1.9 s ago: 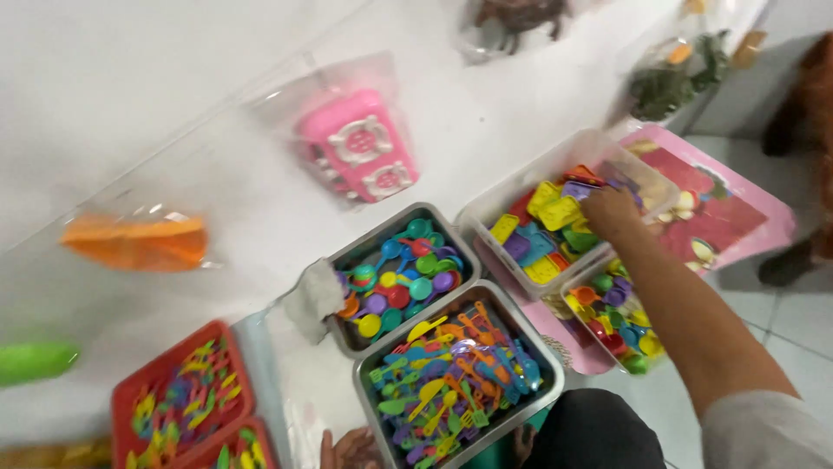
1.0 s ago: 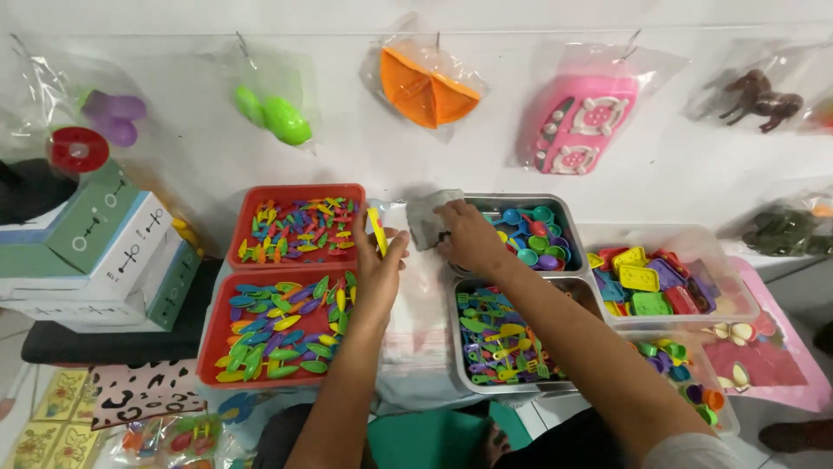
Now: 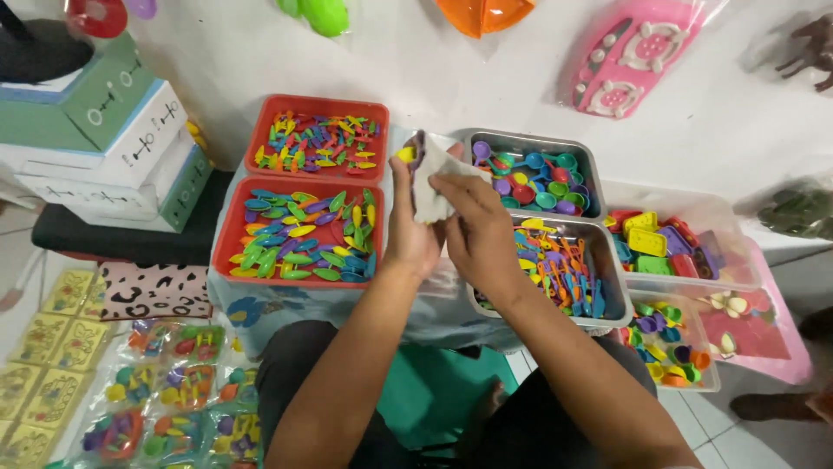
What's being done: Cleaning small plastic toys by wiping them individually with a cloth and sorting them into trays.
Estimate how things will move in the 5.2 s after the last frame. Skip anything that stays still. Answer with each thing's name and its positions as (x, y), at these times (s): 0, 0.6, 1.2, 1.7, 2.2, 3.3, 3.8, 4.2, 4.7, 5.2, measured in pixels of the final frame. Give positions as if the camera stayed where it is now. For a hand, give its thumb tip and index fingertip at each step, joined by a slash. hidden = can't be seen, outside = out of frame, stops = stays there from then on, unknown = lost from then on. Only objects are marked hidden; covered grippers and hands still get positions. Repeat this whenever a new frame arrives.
grey and purple cloth: (436, 176) (443, 240) (445, 197) (450, 214) (448, 231) (413, 276) (441, 244) (454, 246) (453, 245) (448, 251)
yellow toy stove: (406, 155) (424, 177) (468, 154) (455, 169) (444, 181) (417, 179) (431, 198) (442, 212) (455, 229) (463, 190)
left hand: (382, 154)/(436, 137) (407, 175)/(438, 155) (448, 140)/(486, 138) (447, 209)/(444, 181) (435, 185)/(458, 166) (387, 166)/(415, 142) (437, 196)/(474, 181) (463, 193)/(489, 192) (440, 205)/(472, 204) (454, 186)/(472, 173)
right hand: (453, 212)/(426, 177) (454, 234)/(443, 200) (493, 216)/(485, 161) (474, 225)/(462, 165) (482, 232)/(467, 173) (463, 262)/(442, 218) (462, 240)/(456, 200) (490, 248)/(476, 197) (494, 213)/(483, 191) (479, 216)/(473, 200)

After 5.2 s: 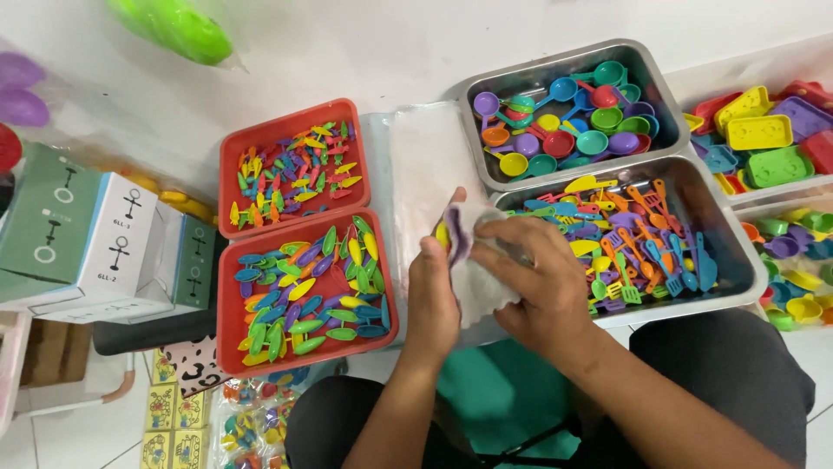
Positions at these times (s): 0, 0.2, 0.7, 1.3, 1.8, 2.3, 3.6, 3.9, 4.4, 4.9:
grey and purple cloth: (476, 263) (465, 277) (457, 293) (511, 279) (472, 275) (517, 257) (539, 225) (529, 234) (497, 210) (512, 262)
yellow toy stove: (442, 236) (428, 241) (420, 233) (418, 260) (432, 241) (426, 251) (426, 227) stops
left hand: (426, 240)/(457, 193) (386, 244)/(437, 186) (363, 245)/(419, 191) (364, 243)/(417, 193) (398, 250)/(439, 190) (387, 222)/(417, 186) (517, 259)/(509, 223) (490, 242)/(495, 224) (492, 246)/(497, 237) (476, 251)/(473, 222)
right hand: (478, 262)/(461, 245) (479, 274)/(449, 259) (451, 299)/(436, 292) (490, 284)/(497, 250) (466, 289)/(465, 247) (541, 200)/(518, 198) (553, 203)/(537, 204) (555, 203)/(546, 181) (493, 268)/(486, 214) (523, 252)/(523, 229)

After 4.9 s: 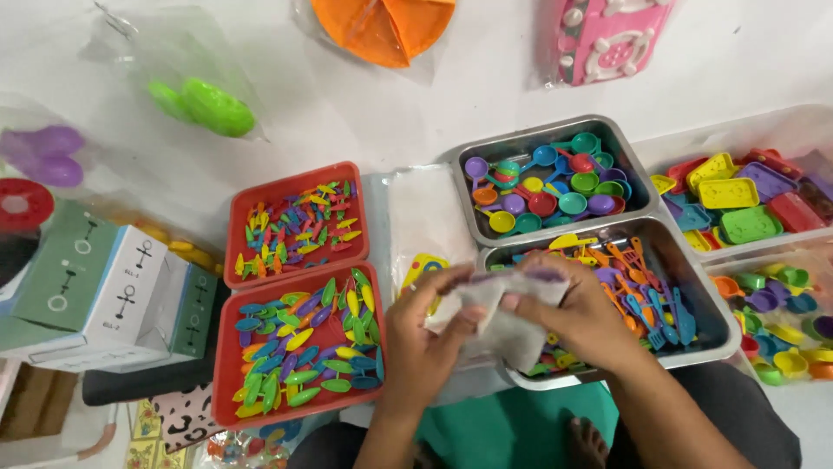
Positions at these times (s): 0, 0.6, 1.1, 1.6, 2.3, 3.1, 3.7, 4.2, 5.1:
grey and purple cloth: (505, 313) (553, 250) (549, 241) (471, 294) (471, 299) (441, 328) (463, 292) (471, 279) (455, 291)
yellow toy stove: (424, 274) (440, 276) (444, 265) (454, 296) (427, 289) (397, 282) hidden hidden (420, 272)
left hand: (471, 302)/(468, 276) (443, 298)/(418, 256) (461, 274)/(448, 256) (431, 282)/(477, 267) (463, 311)/(477, 341) (372, 290)/(384, 243) (420, 299)/(452, 257) (445, 281)/(456, 250) (408, 295)/(438, 244)
right hand: (516, 303)/(515, 282) (564, 235)/(569, 228) (547, 258)/(552, 232) (487, 309)/(464, 260) (480, 316)/(465, 276) (464, 353)/(439, 307) (462, 348)/(436, 299) (470, 327)/(454, 288) (465, 350)/(437, 294)

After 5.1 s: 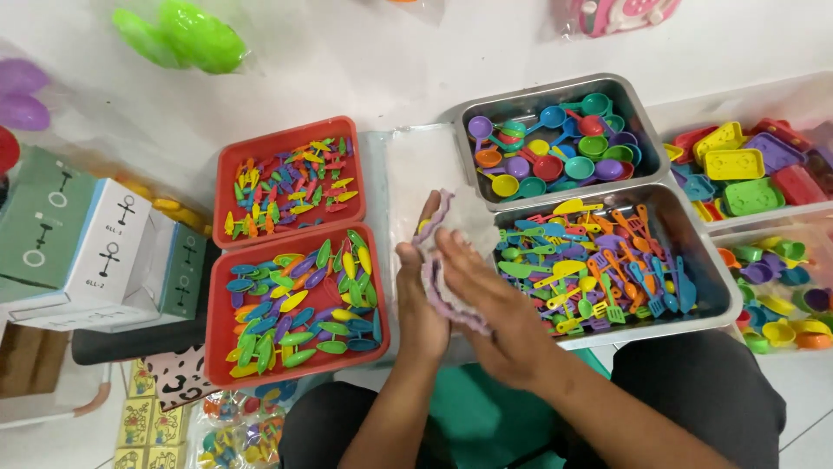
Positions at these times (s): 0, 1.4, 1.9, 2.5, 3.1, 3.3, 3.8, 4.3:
grey and purple cloth: (458, 250) (454, 252) (454, 258) (457, 282) (454, 297) (477, 288) (479, 245) (467, 231)
yellow toy stove: (423, 228) (431, 229) (419, 234) (417, 246) (410, 245) (433, 249) (451, 267) hidden
left hand: (409, 251)/(442, 200) (419, 235)/(453, 203) (385, 238)/(421, 194) (368, 242)/(408, 198) (375, 266)/(412, 207) (422, 273)/(441, 213) (421, 251)/(448, 199) (436, 257)/(468, 287)
right hand: (466, 312)/(440, 252) (464, 278)/(449, 235) (461, 286)/(444, 257) (468, 286)/(453, 271) (449, 326)/(439, 293) (467, 310)/(453, 282) (482, 268)/(473, 227) (467, 292)/(452, 256)

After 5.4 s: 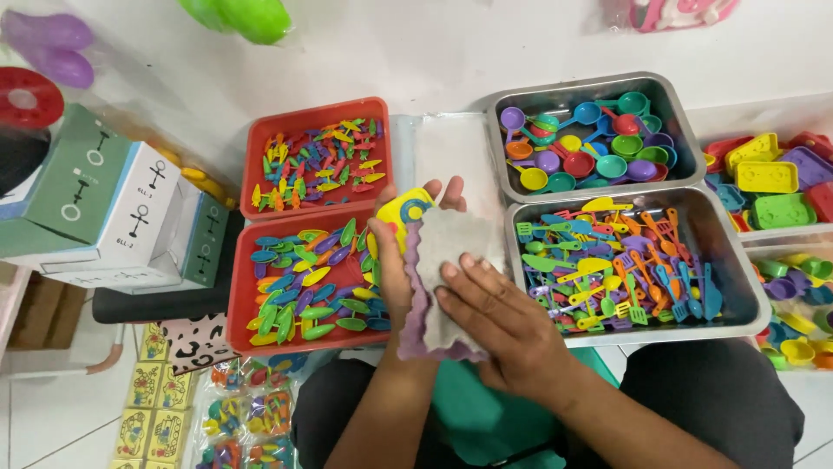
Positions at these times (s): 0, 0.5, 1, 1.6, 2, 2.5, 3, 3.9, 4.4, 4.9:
grey and purple cloth: (446, 276) (513, 218) (491, 222) (460, 241) (466, 255) (577, 208) (571, 225) (486, 271) (492, 269) (486, 279)
yellow toy stove: (405, 215) hidden hidden hidden hidden (513, 232) (445, 251) (456, 242) (470, 236) (461, 238)
left hand: (371, 226)/(396, 188) (488, 260)/(505, 209) (435, 242)/(495, 233) (397, 225)/(437, 190) (399, 219)/(436, 199) (488, 243)/(474, 182) (396, 213)/(444, 185) (424, 214)/(464, 215) (431, 216)/(497, 222) (424, 218)/(493, 214)
right hand: (463, 337)/(442, 293) (506, 285)/(493, 225) (487, 295)/(469, 241) (468, 302)/(455, 264) (469, 294)/(458, 271) (548, 228)/(563, 214) (554, 227)/(570, 213) (484, 293)/(467, 267) (472, 308)/(468, 270) (488, 285)/(470, 268)

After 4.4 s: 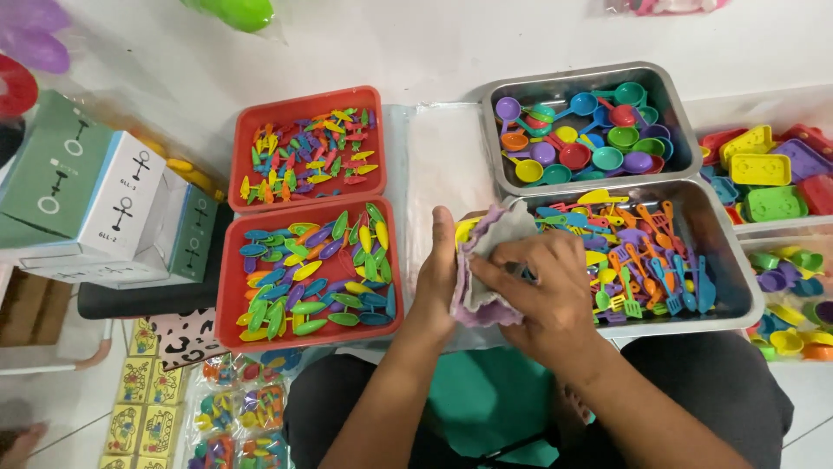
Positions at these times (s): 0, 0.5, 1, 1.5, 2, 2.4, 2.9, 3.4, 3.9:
grey and purple cloth: (488, 264) (482, 275) (500, 267) (522, 268) (503, 266) (497, 262) (515, 272) (514, 280) (493, 271)
yellow toy stove: (466, 231) (457, 233) (485, 227) (478, 265) (483, 237) (472, 224) (498, 230) (488, 236) (470, 245)
left hand: (428, 209)/(494, 217) (420, 212)/(489, 210) (453, 226)/(489, 180) (448, 219)/(504, 191) (462, 227)/(497, 189) (453, 217)/(489, 184) (475, 222)/(519, 198) (462, 219)/(513, 198) (429, 212)/(502, 188)
right hand: (468, 303)/(464, 265) (484, 280)/(466, 264) (503, 279)/(475, 260) (518, 263)/(515, 235) (517, 287)/(492, 233) (513, 264)/(483, 232) (508, 257)/(498, 238) (522, 270)/(497, 242) (512, 260)/(489, 251)

